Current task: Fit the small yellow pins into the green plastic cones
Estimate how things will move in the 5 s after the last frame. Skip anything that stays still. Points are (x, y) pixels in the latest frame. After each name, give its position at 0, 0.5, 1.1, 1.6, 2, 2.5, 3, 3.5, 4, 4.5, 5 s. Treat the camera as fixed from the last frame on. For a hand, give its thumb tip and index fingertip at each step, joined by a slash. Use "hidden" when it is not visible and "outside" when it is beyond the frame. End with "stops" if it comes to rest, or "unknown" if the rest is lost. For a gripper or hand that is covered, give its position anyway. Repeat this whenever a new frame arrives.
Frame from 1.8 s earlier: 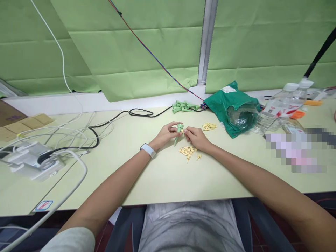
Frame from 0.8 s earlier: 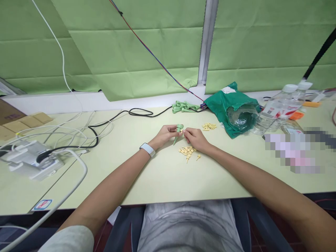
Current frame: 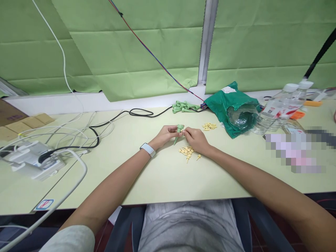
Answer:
green plastic cone: (178, 132) (179, 131) (179, 130) (180, 128) (166, 117) (161, 111) (160, 114) stops
green plastic cone: hidden hidden hidden hidden hidden hidden (178, 111) (174, 122) (177, 126) (174, 126) (172, 127)
small yellow pin: (182, 132) (183, 131) (182, 132) (182, 131) (167, 120) hidden hidden hidden (163, 116) stops
left hand: (183, 135)/(183, 134) (183, 135)/(184, 133) (183, 134)/(184, 132) (180, 134)/(179, 123) (164, 121)/(164, 119) (162, 112)/(161, 109) (177, 114)/(175, 111) (175, 123)/(172, 119) (174, 125)/(174, 120) (172, 123)/(174, 119) (174, 126)/(174, 119)
right hand: (184, 131)/(185, 137) (183, 130)/(186, 138) (183, 131)/(185, 138) (183, 131)/(185, 136) (186, 134)/(184, 134) (187, 134)/(183, 134) (186, 134)/(183, 134) (200, 124)/(199, 123) (208, 124)/(206, 124) stops

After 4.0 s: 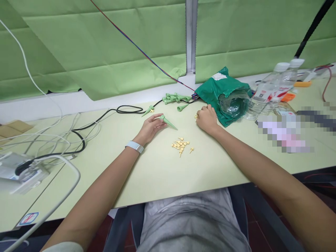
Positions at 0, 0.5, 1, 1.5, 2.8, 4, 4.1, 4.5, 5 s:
green plastic cone: (167, 121) (164, 121) (161, 123) (164, 122) (169, 128) (168, 131) (168, 131) (167, 130) (165, 127)
left hand: (164, 121)/(163, 115) (161, 119)/(163, 113) (164, 121)/(164, 113) (164, 122)/(163, 116) (168, 127)/(169, 121) (168, 129)/(163, 125) (168, 129)/(164, 125) (168, 127)/(165, 123) (166, 125)/(165, 118)
right hand: (200, 116)/(198, 116) (199, 115)/(199, 116) (199, 115)/(199, 115) (198, 113)/(196, 113) (173, 125)/(174, 125) (169, 127)/(171, 127) (169, 128)/(171, 128) (169, 127)/(171, 126) (182, 140)/(184, 140)

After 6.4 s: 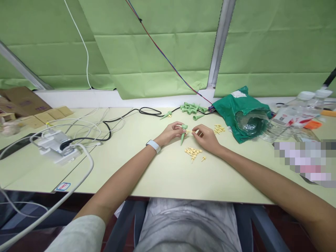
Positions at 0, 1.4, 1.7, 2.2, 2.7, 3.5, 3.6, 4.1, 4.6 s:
left hand: (187, 132)/(185, 127) (191, 133)/(188, 128) (192, 133)/(189, 129) (191, 133)/(188, 129) (191, 134)/(189, 129) stops

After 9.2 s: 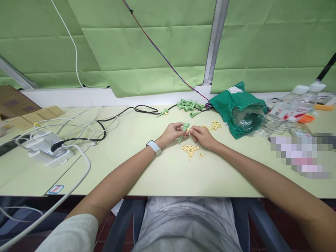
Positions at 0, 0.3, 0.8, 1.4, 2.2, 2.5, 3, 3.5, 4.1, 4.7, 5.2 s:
green plastic cone: (184, 130) (185, 128) (170, 118) (168, 112) stops
green plastic cone: (194, 114) (194, 114) (194, 114) (194, 114) (193, 113) (184, 118) (180, 122) (183, 130) (183, 132) (184, 133) (184, 135)
small yellow pin: (188, 131) (189, 129) (172, 121) (169, 116) stops
small yellow pin: hidden hidden hidden hidden hidden hidden (201, 123) (187, 129) (187, 130) stops
left hand: (190, 133)/(189, 130) (190, 132)/(190, 124) (168, 120)/(167, 120) (165, 116)/(165, 112) (188, 117)/(190, 115) (181, 121)/(182, 117) (177, 119)/(178, 115) (182, 127)/(182, 121) (183, 131)/(183, 125) (182, 133)/(181, 127) (184, 138)/(184, 136)
right hand: (190, 130)/(192, 137) (190, 127)/(192, 134) (190, 131)/(190, 135) (190, 130)/(190, 134) (202, 124)/(201, 123) (203, 125)/(201, 125) (202, 124)/(200, 123) (187, 130)/(188, 129) (188, 130)/(189, 128) (188, 131)/(187, 128) (188, 132)/(186, 132)

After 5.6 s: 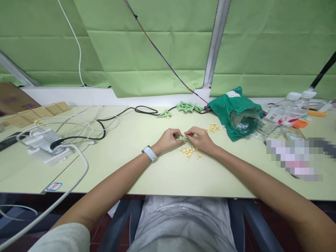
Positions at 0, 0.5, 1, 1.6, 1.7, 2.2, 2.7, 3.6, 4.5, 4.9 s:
green plastic cone: (183, 139) (184, 139) (184, 139) (183, 139) (183, 139) (186, 140) (185, 139) (185, 139) (182, 133) (181, 130)
left hand: (185, 142)/(182, 141) (186, 143)/(183, 140) (186, 144)/(183, 140) (186, 143)/(182, 139) (186, 144)/(182, 139) (186, 144)/(183, 139) (186, 144)/(182, 140) (185, 144)/(181, 140) (185, 137)/(184, 131) (185, 133)/(183, 124)

